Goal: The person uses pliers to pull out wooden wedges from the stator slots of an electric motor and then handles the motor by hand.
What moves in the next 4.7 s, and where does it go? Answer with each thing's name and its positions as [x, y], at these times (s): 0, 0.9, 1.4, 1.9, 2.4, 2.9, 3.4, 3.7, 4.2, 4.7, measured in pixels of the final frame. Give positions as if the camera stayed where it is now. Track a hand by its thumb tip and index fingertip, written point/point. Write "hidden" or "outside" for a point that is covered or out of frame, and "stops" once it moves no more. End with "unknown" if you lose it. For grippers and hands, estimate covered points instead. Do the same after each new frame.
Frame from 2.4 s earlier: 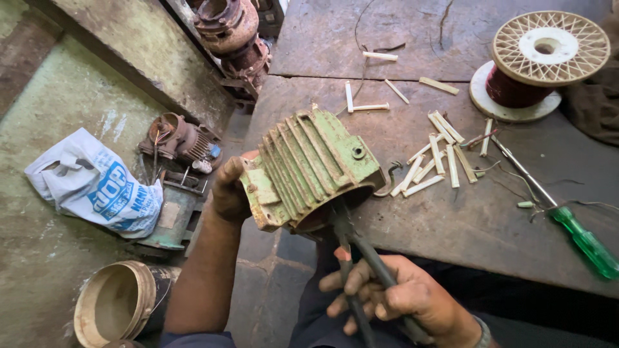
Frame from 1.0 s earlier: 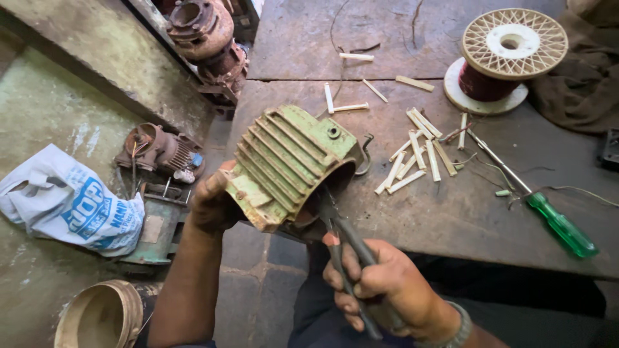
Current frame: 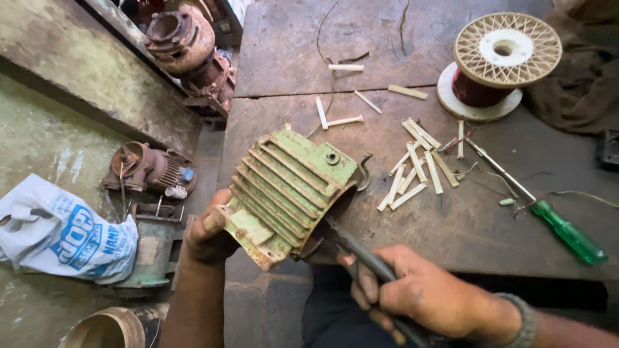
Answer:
green finned motor housing: [290, 193] [292, 194] [319, 184] [340, 184] [335, 176] [330, 170] [320, 166] [323, 175] [318, 181] [318, 176]
dark metal pliers: [366, 266] [358, 270] [366, 274] [368, 258] [373, 261] [359, 247] [382, 269] [457, 242] [377, 268] [365, 265]
tan wooden wedge: hidden hidden hidden hidden hidden hidden [324, 226] [409, 164] [407, 144] [407, 144]
left hand: [214, 218]/[257, 182] [220, 215]/[234, 168] [343, 194]/[316, 141] [334, 194]/[327, 144] [327, 193]/[326, 149] [326, 196]/[325, 152] [316, 196]/[313, 147] [311, 192]/[298, 137] [320, 195]/[300, 143] [320, 195]/[300, 144]
right hand: [377, 302]/[369, 298] [377, 309]/[373, 309] [379, 313]/[352, 286] [385, 292]/[370, 279] [422, 310]/[367, 307] [371, 267]/[352, 261] [430, 303]/[418, 317] [500, 300]/[472, 313] [435, 309]/[385, 319] [413, 312]/[363, 302]

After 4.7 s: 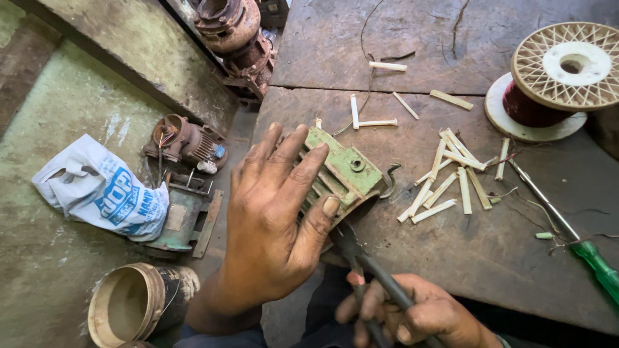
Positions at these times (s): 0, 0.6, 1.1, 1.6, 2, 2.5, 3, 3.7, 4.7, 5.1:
green finned motor housing: [334, 179] [339, 178] [342, 182] [345, 184] [348, 189] [315, 183] [311, 184] stops
dark metal pliers: [372, 276] [360, 273] [368, 270] [373, 274] [367, 274] [378, 277] [385, 280] [372, 276] [370, 268] [404, 273]
left hand: [332, 199]/[320, 143] [335, 201]/[325, 144] [335, 202]/[325, 145] [339, 203]/[328, 145] [336, 202]/[324, 149] [275, 163]/[288, 151] [284, 163]/[288, 151] [286, 179]/[293, 164] [290, 175]/[297, 161] [285, 154]/[293, 145]
right hand: [415, 335]/[364, 313] [371, 335]/[350, 313] [389, 332]/[358, 312] [405, 333]/[371, 316] [380, 329]/[371, 319] [397, 323]/[373, 316] [412, 334]/[371, 320] [403, 334]/[372, 322] [389, 302]/[358, 283] [435, 342]/[402, 331]

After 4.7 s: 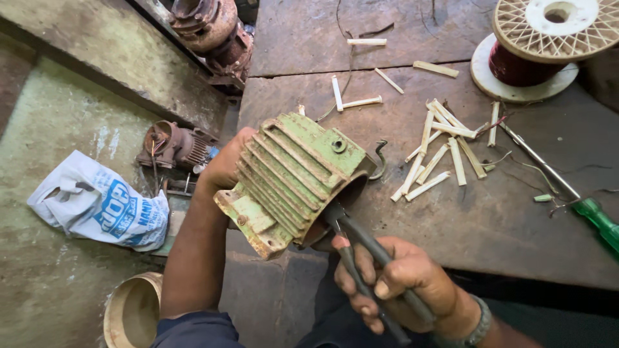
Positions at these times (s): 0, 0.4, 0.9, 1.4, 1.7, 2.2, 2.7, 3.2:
green finned motor housing: [295, 181] [297, 181] [308, 178] [329, 173] [328, 176] [303, 165] [294, 193] [297, 181]
dark metal pliers: [363, 256] [399, 257] [545, 185] [500, 193] [494, 190] [507, 175] [498, 187] [490, 186]
cream slot wedge strip: hidden hidden [354, 121] [400, 152] stops
left hand: [278, 171]/[284, 155] [270, 149]/[277, 139] [296, 66]/[281, 12] [367, 198]/[350, 95] [355, 189]/[340, 116] [318, 170]/[288, 109] [297, 236]/[255, 193] [297, 233]/[258, 182]
right hand: [385, 288]/[353, 272] [435, 324]/[403, 316] [522, 260]/[501, 232] [478, 254]/[470, 247] [476, 248]/[468, 242] [482, 231]/[475, 229] [483, 241]/[475, 229] [474, 247]/[471, 239]

